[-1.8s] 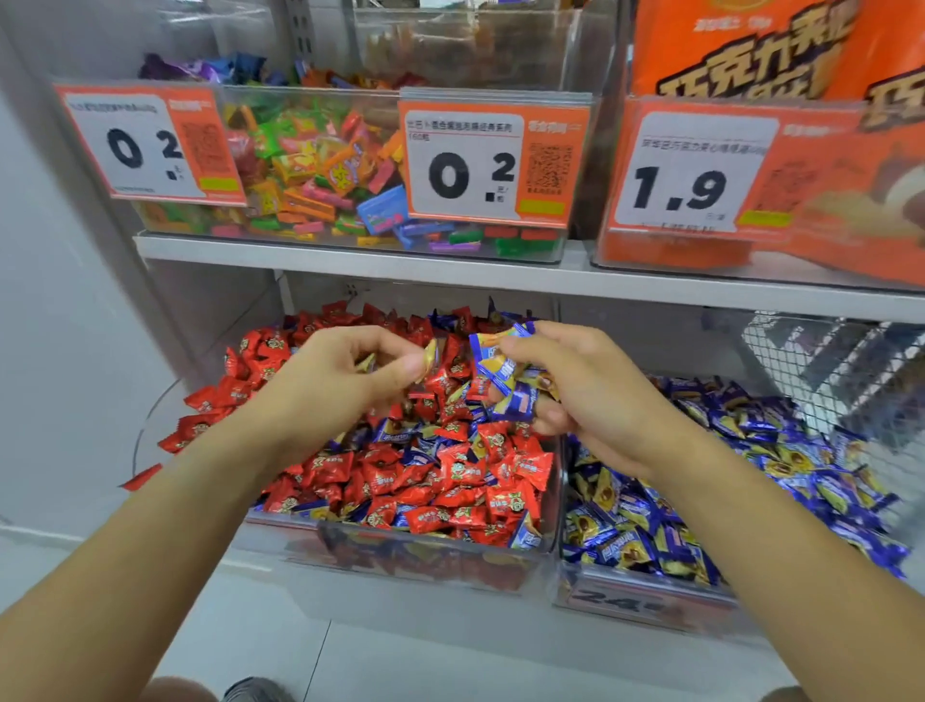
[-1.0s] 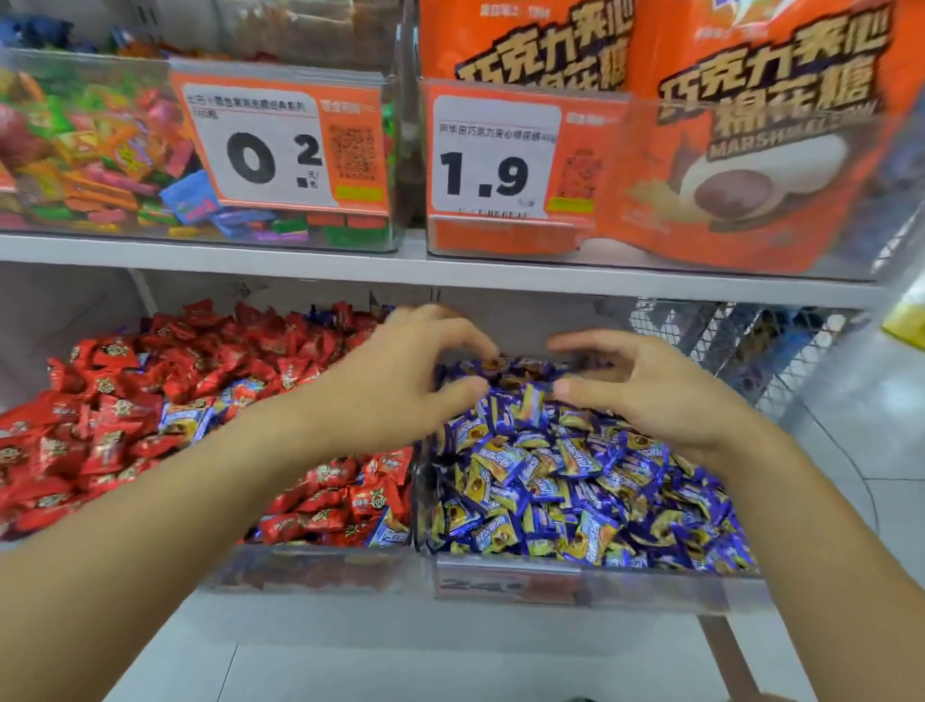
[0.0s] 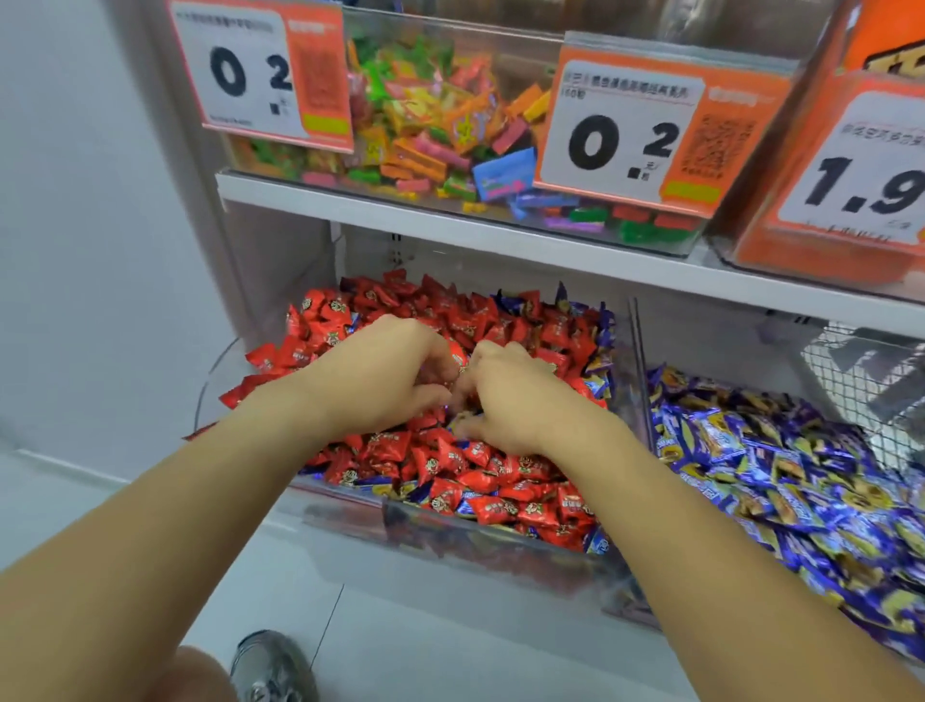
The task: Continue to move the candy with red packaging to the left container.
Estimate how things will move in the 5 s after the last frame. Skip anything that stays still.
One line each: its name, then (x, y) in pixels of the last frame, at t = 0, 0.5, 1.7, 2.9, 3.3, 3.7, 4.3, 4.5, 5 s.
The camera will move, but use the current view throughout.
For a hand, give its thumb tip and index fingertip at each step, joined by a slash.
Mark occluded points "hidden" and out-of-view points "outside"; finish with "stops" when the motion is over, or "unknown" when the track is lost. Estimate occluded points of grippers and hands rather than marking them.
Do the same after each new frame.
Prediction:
handful of blue-wrapped candies: hidden (560, 340) (582, 379) (549, 367) (489, 394) (553, 337) (848, 423) (847, 433) hidden
blue and gold wrapped candy: hidden hidden (545, 422) (471, 353) (448, 334) (481, 338) (748, 417) (761, 456) hidden
left hand: (450, 391)/(453, 380) (512, 430)/(514, 391) (555, 442)/(510, 423) (467, 353)/(455, 348) (445, 319)/(450, 352) (479, 338)/(454, 373) (771, 367)/(763, 398) (776, 419)/(772, 411) (432, 484)/(431, 470)
right hand: (449, 426)/(447, 401) (554, 341)/(544, 346) (552, 403)/(550, 398) (535, 372)/(519, 374) (465, 411)/(511, 411) (527, 338)/(533, 362) (805, 427)/(803, 409) (812, 445)/(792, 400) (601, 410)/(578, 407)

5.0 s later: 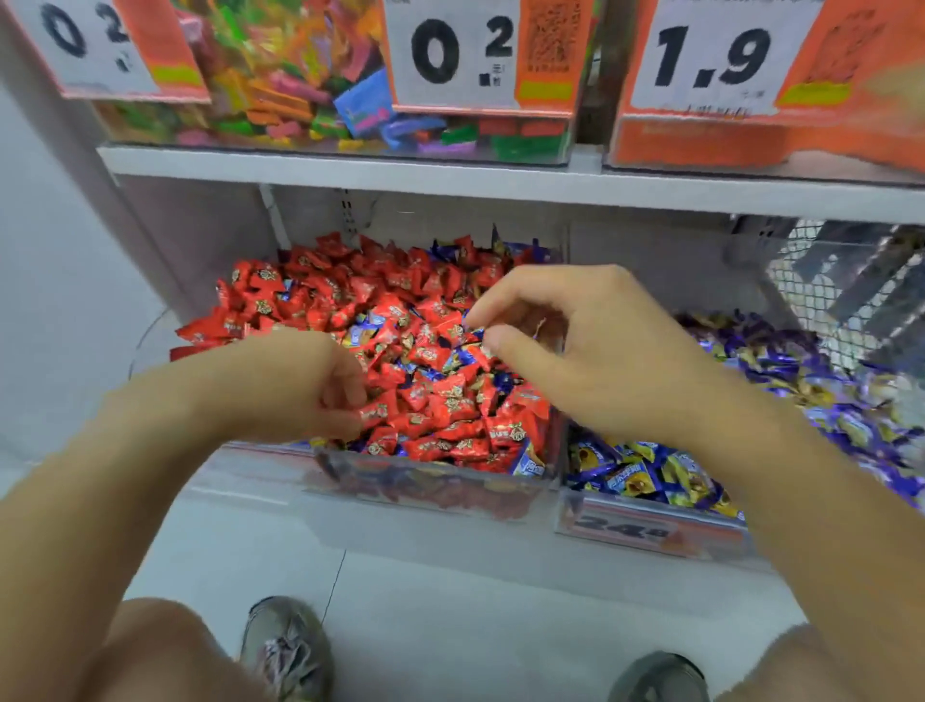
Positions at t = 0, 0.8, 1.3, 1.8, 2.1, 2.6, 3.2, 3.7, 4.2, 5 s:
handful of red-wrapped candies: hidden hidden (445, 417) (457, 422) (454, 362) hidden hidden hidden hidden hidden
handful of red-wrapped candies: hidden hidden hidden hidden (487, 425) (468, 390) (443, 346) hidden hidden hidden
handful of blue-wrapped candies: hidden hidden hidden hidden hidden hidden (393, 438) (400, 427) (348, 367) (315, 363)
handful of blue-wrapped candies: hidden hidden hidden hidden hidden hidden hidden hidden (426, 352) (449, 363)
left hand: (363, 431)/(362, 419) (362, 440)/(358, 408) (363, 359)/(368, 366) (412, 444)/(406, 426) (418, 454)/(403, 419) (444, 450)/(428, 402) (381, 327)/(378, 305) (412, 446)/(428, 417) (375, 398)/(375, 376) (362, 396)/(335, 386)
right hand: (493, 333)/(470, 333) (413, 347)/(387, 325) (414, 414)/(401, 377) (443, 472)/(414, 413) (450, 384)/(417, 364) unknown

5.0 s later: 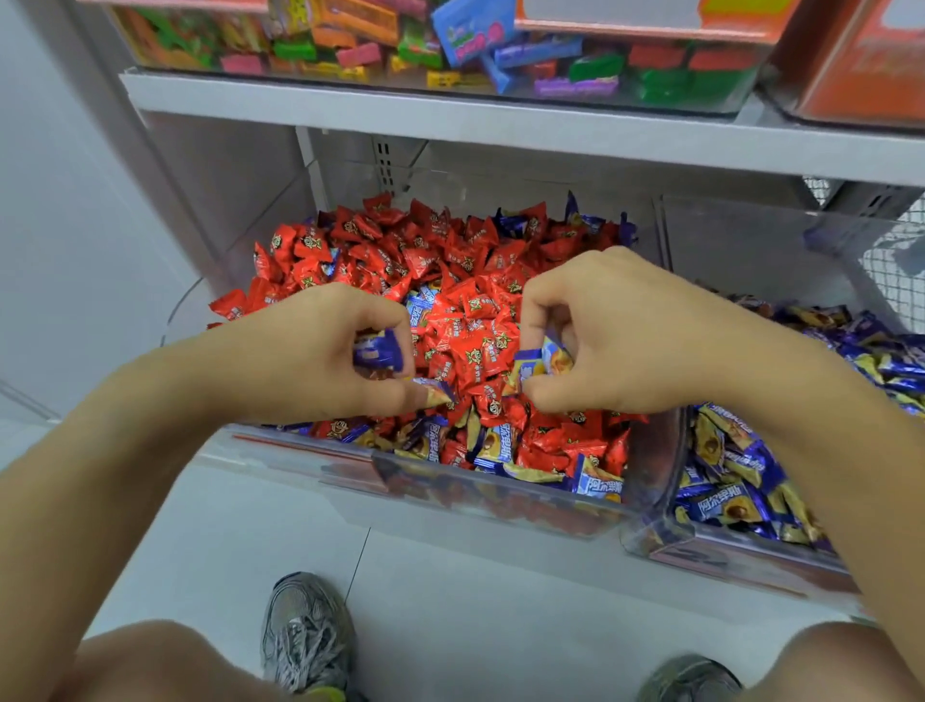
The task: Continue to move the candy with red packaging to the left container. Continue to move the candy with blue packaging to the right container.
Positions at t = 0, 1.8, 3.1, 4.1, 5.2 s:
handful of blue-wrapped candies: (382, 355) (399, 372) (330, 378) (875, 370) hidden
handful of blue-wrapped candies: (541, 363) (508, 413) (450, 384) outside hidden
left hand: (436, 397)/(403, 382) (390, 343)/(371, 372) (373, 406)/(367, 417) (918, 431)/(879, 325) (428, 404)/(422, 409)
right hand: (522, 386)/(534, 361) (481, 442)/(490, 406) (419, 399)/(431, 402) (895, 323)/outside (558, 413)/(485, 445)

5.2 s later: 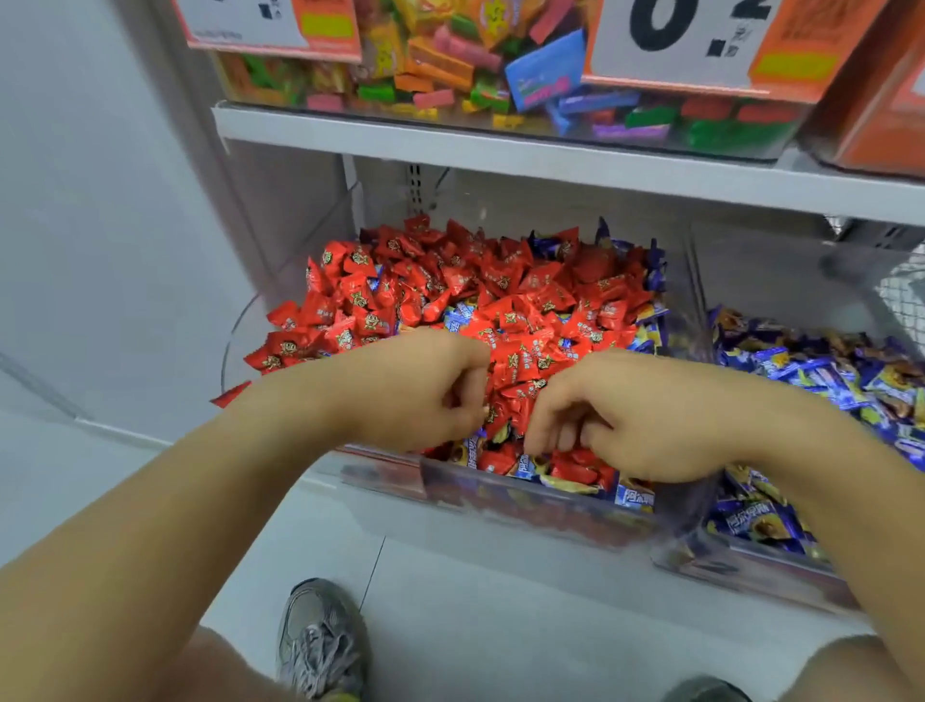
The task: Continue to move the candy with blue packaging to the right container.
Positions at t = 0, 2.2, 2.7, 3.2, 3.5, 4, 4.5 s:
handful of blue-wrapped candies: hidden hidden (461, 434) (466, 378) (465, 339) (490, 323) (629, 298)
handful of blue-wrapped candies: hidden hidden hidden (536, 436) (539, 375) (584, 320) (722, 309)

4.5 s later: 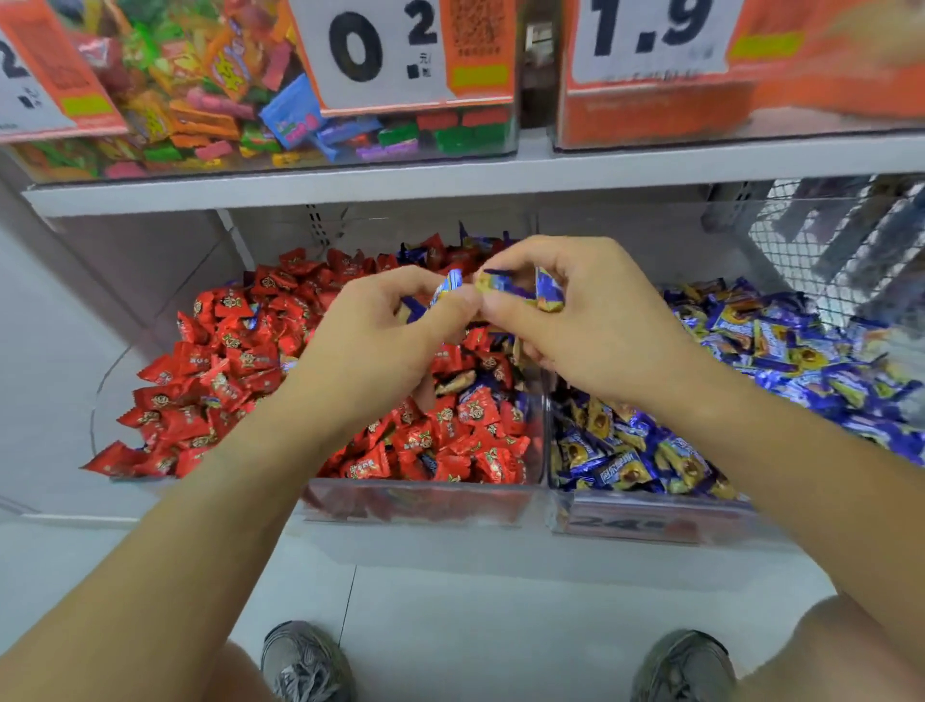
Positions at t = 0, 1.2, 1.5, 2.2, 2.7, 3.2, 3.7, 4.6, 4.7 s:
handful of blue-wrapped candies: hidden hidden hidden hidden hidden hidden (464, 384) (431, 340) (435, 336)
left hand: (476, 281)/(475, 306) (376, 395)/(373, 365) (277, 395)/(302, 368) (441, 369)/(419, 293) (383, 385)/(348, 404) (439, 389)/(437, 346) (424, 372)/(392, 389) (429, 414)/(441, 367) (425, 407)/(426, 367)
right hand: (479, 291)/(479, 290) (444, 362)/(432, 337) (401, 361)/(381, 306) (439, 341)/(400, 295) (411, 331)/(393, 319) (464, 365)/(438, 343) (474, 392)/(463, 382) (410, 372)/(399, 337) (412, 363)/(407, 347)

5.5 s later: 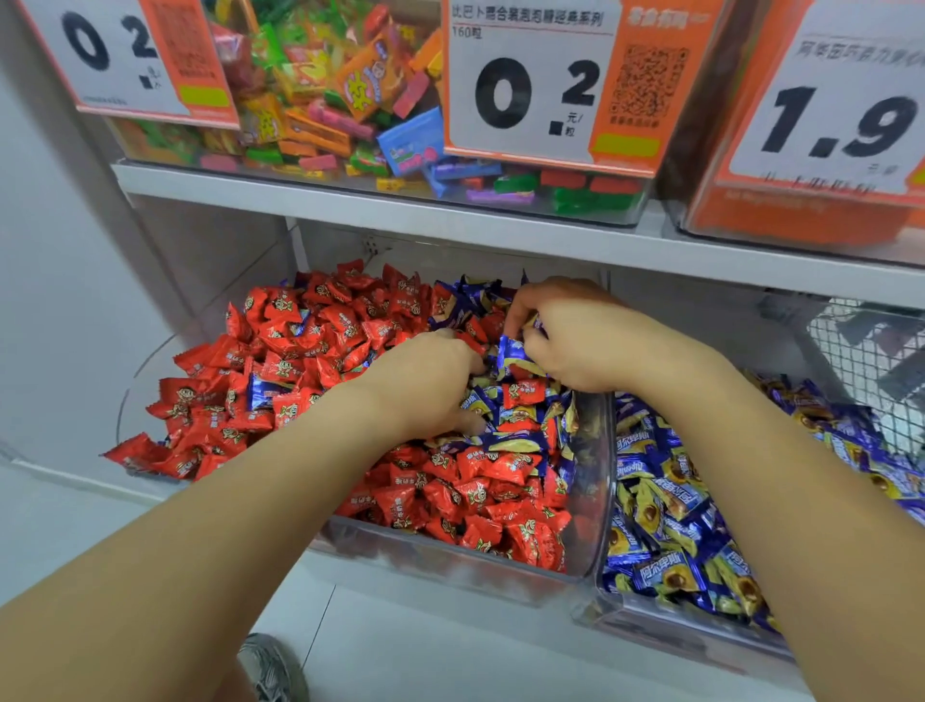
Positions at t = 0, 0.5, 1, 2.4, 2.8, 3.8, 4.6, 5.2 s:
handful of blue-wrapped candies: (477, 402) (453, 372) (426, 355) (487, 359) (806, 435) hidden hidden hidden
handful of blue-wrapped candies: (517, 355) (514, 355) (500, 355) (567, 363) (922, 461) hidden hidden hidden
handful of blue-wrapped candies: hidden hidden hidden hidden hidden (456, 449) (439, 367) (439, 363)
blue and gold wrapped candy: hidden hidden hidden hidden hidden hidden (499, 437) (497, 373)
left hand: (486, 427)/(485, 363) (476, 392)/(465, 363) (454, 367)/(445, 361) (520, 358)/(515, 349) (827, 475)/(839, 409) (447, 454)/(446, 429) (436, 368)/(419, 365) (432, 361)/(411, 361)
right hand: (528, 325)/(506, 330) (512, 325)/(488, 336) (473, 371)/(469, 366) (527, 400)/(517, 349) (861, 414)/(845, 400) (507, 471)/(497, 394) (506, 419)/(511, 428) (489, 346)/(488, 353)

